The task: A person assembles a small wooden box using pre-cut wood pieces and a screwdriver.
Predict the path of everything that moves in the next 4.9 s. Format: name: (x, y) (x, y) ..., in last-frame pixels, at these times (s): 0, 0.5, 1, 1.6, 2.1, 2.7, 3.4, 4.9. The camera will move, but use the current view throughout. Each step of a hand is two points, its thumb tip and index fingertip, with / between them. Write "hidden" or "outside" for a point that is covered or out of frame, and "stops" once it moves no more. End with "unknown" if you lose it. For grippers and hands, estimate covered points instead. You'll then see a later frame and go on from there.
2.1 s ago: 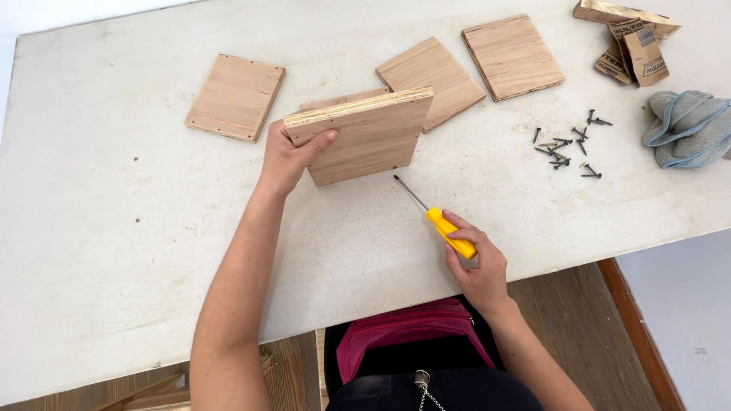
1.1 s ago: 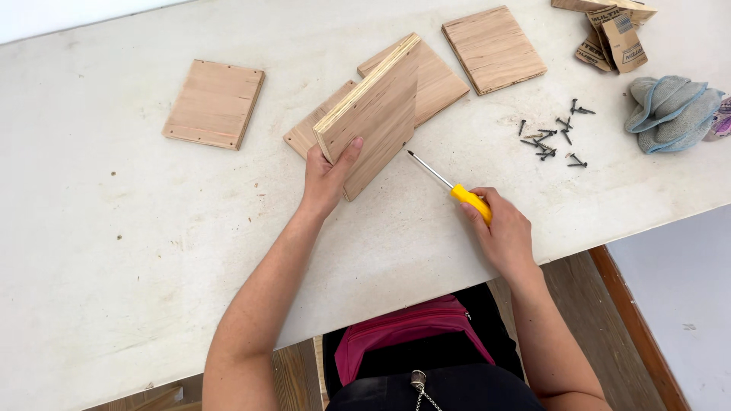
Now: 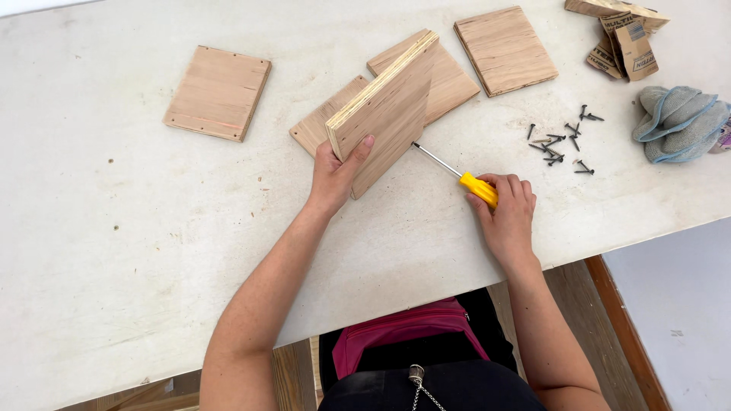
large plywood panel: (386, 115) (385, 115) (386, 115) (386, 116) (386, 114) (374, 111) (378, 113) (368, 111)
yellow-handled screwdriver: (461, 178) (460, 177) (459, 180) (461, 178) (461, 180) (464, 168) (462, 171) (465, 164)
left hand: (373, 136)/(372, 117) (373, 136)/(371, 117) (372, 137)/(370, 116) (372, 136)/(369, 114) (372, 136)/(370, 115) (361, 126)/(359, 109) (365, 126)/(360, 106) (354, 122)/(351, 108)
right hand: (470, 193)/(481, 180) (471, 194)/(479, 179) (470, 198)/(476, 180) (473, 198)/(477, 180) (468, 188)/(471, 178) (475, 179)/(484, 163) (469, 185)/(474, 170) (481, 169)/(491, 156)

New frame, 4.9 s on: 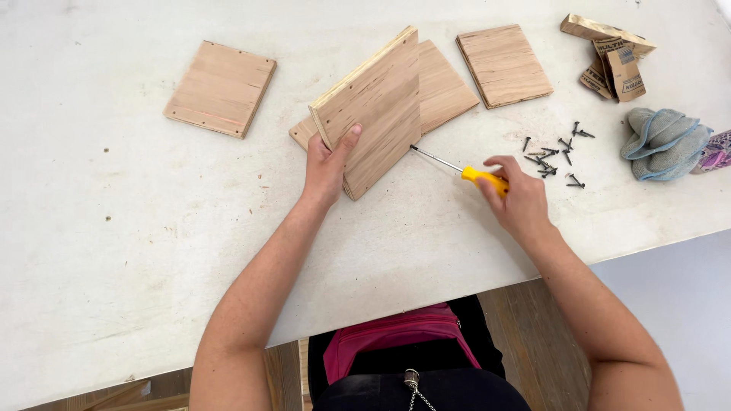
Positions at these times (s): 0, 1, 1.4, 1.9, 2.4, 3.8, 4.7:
left hand: (358, 124)/(355, 111) (362, 129)/(358, 114) (357, 125)/(352, 114) (348, 119)/(340, 108) (360, 127)/(355, 113) (368, 133)/(364, 115) (372, 135)/(368, 115)
right hand: (478, 177)/(488, 164) (494, 165)/(505, 158) (499, 174)/(492, 174) (485, 181)/(497, 163) (487, 177)/(487, 166) (477, 194)/(485, 175) (480, 200)/(483, 182)

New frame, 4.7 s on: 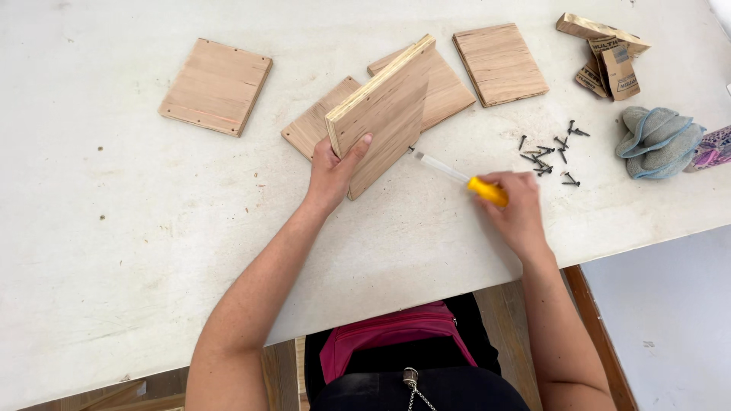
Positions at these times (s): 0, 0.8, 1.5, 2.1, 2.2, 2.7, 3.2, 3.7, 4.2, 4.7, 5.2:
large plywood panel: (384, 118) (376, 115) (380, 117) (382, 115) (381, 114) (370, 110) (374, 114) (376, 114) (379, 115) (394, 121) (404, 119)
yellow-handled screwdriver: (467, 180) (451, 197) stops
black screw: (412, 148) (410, 146) (412, 147) (413, 145) (414, 145) (416, 145) (416, 148) (417, 148) (419, 149) (419, 152) (442, 153)
left hand: (371, 134)/(367, 114) (363, 128)/(358, 110) (368, 131)/(364, 112) (368, 133)/(363, 113) (368, 134)/(362, 113) (355, 127)/(350, 109) (361, 131)/(356, 111) (363, 131)/(357, 112) (366, 133)/(362, 113) (376, 144)/(371, 122) (385, 151)/(377, 123)
right hand: (478, 199)/(481, 180) (411, 149)/(413, 149) (414, 147)/(418, 145) (414, 148)/(420, 149) (415, 149)/(422, 148) (412, 155)/(421, 148) (417, 154)/(421, 152) (419, 158)/(424, 152) (420, 157)/(424, 153) (419, 157)/(423, 155) (439, 158)/(439, 157)

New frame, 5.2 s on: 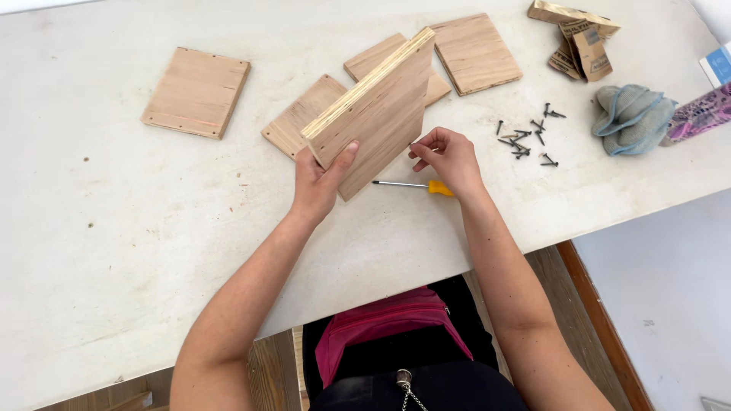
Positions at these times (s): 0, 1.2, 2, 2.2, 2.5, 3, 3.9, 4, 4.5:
large plywood panel: (375, 114) (289, 274) (403, 220) (387, 220) (377, 220) (374, 216) (383, 217) stops
yellow-handled screwdriver: (432, 186) (469, 170) (466, 161) stops
left hand: (356, 146)/(348, 119) (278, 320)/(267, 300) (333, 272)/(308, 230) (323, 268)/(314, 232) (325, 275)/(314, 237) (328, 264)/(316, 230) (280, 134)/(275, 140) (274, 127)/(270, 133) (284, 128)/(283, 129)
right hand: (414, 151)/(414, 150) (474, 185)/(479, 164) (456, 201)/(445, 182) (441, 199)/(435, 179) (428, 201)/(428, 179) (406, 212)/(428, 177) (345, 115)/(360, 87) (346, 113)/(359, 89) (368, 107)/(372, 82)

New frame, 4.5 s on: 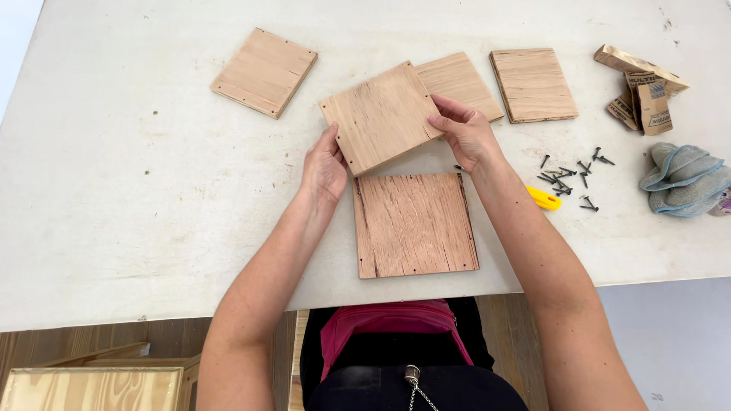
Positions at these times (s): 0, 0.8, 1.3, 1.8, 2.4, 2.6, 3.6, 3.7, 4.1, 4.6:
large plywood panel: (415, 225) (415, 225) (430, 222) (392, 136) (372, 123) (369, 122) stops
small plywood panel with drilled holes: (382, 118) (373, 225) (367, 209) (260, 209) (231, 228) (234, 226) (295, 207) (320, 201) (383, 211) (387, 212)
left hand: (340, 122)/(337, 123) (321, 215)/(345, 210) (318, 218)/(335, 207) (213, 243)/(233, 214) (180, 270)/(196, 236) (183, 266)/(198, 233) (266, 254)/(259, 235) (303, 249)/(295, 233) (399, 265)/(395, 244) (407, 279)/(403, 223)
right hand: (424, 118)/(432, 95) (483, 221)/(480, 201) (468, 202)/(454, 192) (439, 123)/(433, 115) (396, 127)/(421, 101) (393, 121)/(413, 89) (456, 120)/(453, 98) (432, 162)/(422, 137) (444, 252)/(392, 214) (428, 257)/(399, 219)

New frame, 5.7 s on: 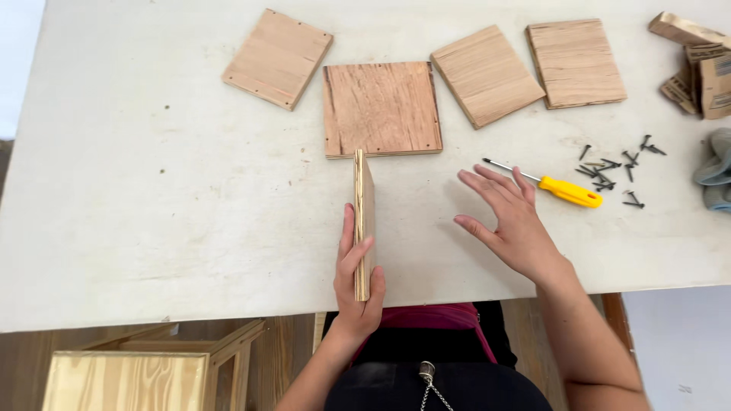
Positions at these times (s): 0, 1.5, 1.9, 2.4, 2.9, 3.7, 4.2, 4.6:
small plywood panel with drilled holes: (364, 225) (362, 226) (367, 225) (378, 226) (388, 224) (382, 221) stops
small plain plywood panel: (488, 76) (543, 87) (495, 157) (476, 172) (454, 189) (514, 195) (508, 204) (515, 173)
left hand: (375, 264)/(368, 233) (368, 266)/(367, 249) (375, 267)/(374, 248) (382, 269)/(382, 248) (393, 303)/(400, 273) (390, 278)/(396, 274) (386, 276)/(392, 274) (378, 285)/(392, 276)
right hand: (458, 221)/(461, 175) (556, 113)/(540, 111) (509, 183)/(494, 175) (494, 198)/(475, 189) (468, 213)/(452, 211) (515, 205)/(519, 196) (518, 208)/(524, 198) (513, 206)/(528, 180)

